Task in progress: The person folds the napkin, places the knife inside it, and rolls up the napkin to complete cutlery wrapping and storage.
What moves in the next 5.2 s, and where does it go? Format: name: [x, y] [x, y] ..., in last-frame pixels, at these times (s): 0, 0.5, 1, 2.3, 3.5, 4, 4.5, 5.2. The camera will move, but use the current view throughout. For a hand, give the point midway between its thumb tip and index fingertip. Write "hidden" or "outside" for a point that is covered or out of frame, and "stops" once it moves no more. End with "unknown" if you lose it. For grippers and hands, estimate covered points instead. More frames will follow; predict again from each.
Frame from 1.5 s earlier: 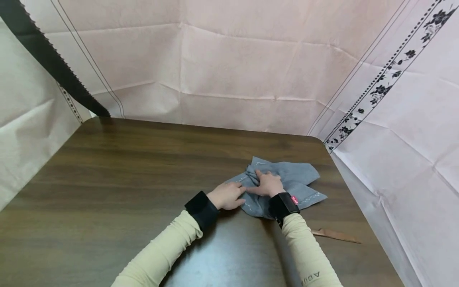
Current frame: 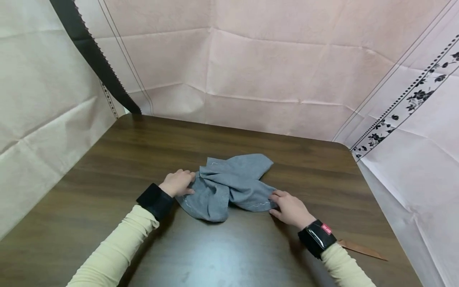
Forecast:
gray-blue cloth napkin: [228, 187] [225, 183] [226, 182] [229, 190] [234, 206] [238, 207] [233, 201] [242, 197]
left hand: [191, 188] [165, 178] [177, 179] [233, 173] [198, 227] [185, 181] [185, 172] [187, 168]
right hand: [268, 204] [301, 210] [307, 205] [266, 196] [296, 188] [281, 169] [271, 165] [283, 150]

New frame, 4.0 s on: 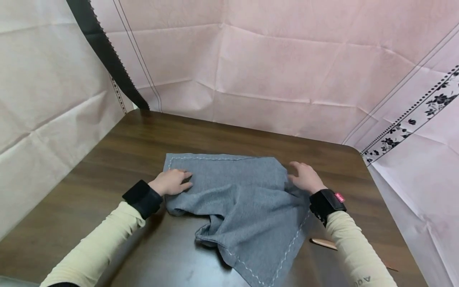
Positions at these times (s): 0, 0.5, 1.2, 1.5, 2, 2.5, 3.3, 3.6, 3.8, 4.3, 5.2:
gray-blue cloth napkin: [244, 207] [239, 201] [248, 197] [248, 198] [246, 198] [245, 197] [246, 199] [243, 199] [242, 200] [244, 202] [237, 203]
left hand: [191, 179] [192, 170] [194, 166] [199, 159] [197, 217] [184, 233] [191, 191] [168, 181] [157, 186] [171, 199] [132, 202]
right hand: [290, 170] [279, 166] [292, 151] [258, 182] [251, 182] [253, 180] unknown

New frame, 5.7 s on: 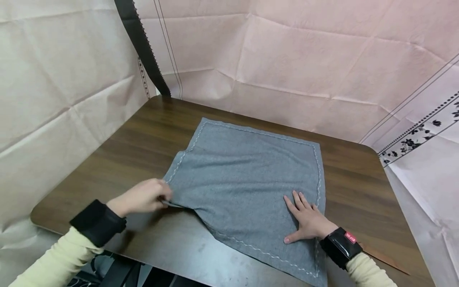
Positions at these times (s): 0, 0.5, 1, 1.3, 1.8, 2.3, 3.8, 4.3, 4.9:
gray-blue cloth napkin: [247, 191] [245, 189] [243, 187] [244, 183] [245, 184] [245, 184] [252, 186] [256, 187] [267, 182]
right hand: [283, 218] [285, 213] [285, 184] [287, 182] [333, 217] [352, 245] [199, 189] [232, 172] [282, 147]

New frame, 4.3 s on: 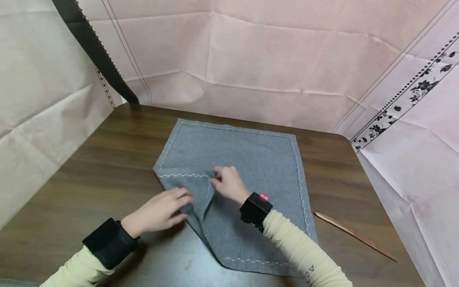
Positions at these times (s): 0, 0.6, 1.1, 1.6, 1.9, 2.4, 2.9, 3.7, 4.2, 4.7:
gray-blue cloth napkin: [240, 191] [251, 184] [259, 171] [265, 165] [265, 170] [264, 170] [235, 167] [224, 176] stops
left hand: [189, 208] [217, 213] [230, 200] [240, 194] [242, 193] [230, 170] [212, 190] [184, 193] [143, 189] [142, 189]
right hand: [213, 179] [261, 146] [287, 131] [300, 121] [281, 148] [263, 186] [250, 189] [265, 204] [303, 216] [343, 234]

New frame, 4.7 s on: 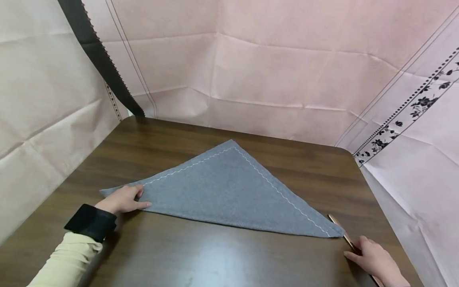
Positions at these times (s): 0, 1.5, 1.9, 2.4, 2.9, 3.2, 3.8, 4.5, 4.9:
copper table knife: [356, 251] [351, 231] [332, 221] [294, 206] [259, 199] [241, 197] [221, 203] [219, 214] [220, 214]
right hand: [347, 252] [349, 233] [326, 222] [291, 210] [256, 203] [238, 201] [219, 206] [217, 214] [218, 216]

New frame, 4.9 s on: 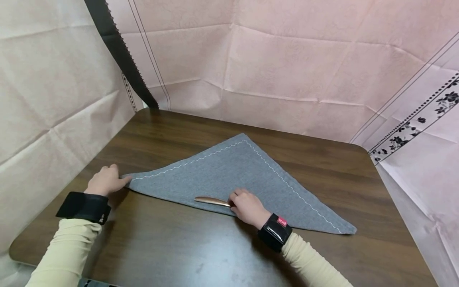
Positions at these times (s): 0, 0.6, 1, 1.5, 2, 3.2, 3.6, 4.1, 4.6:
gray-blue cloth napkin: [236, 184] [237, 182] [241, 181] [246, 182] [252, 182] stops
right hand: [229, 207] [247, 206] [309, 220] [318, 224] [319, 224] [320, 223] [350, 229] [353, 236] [352, 239]

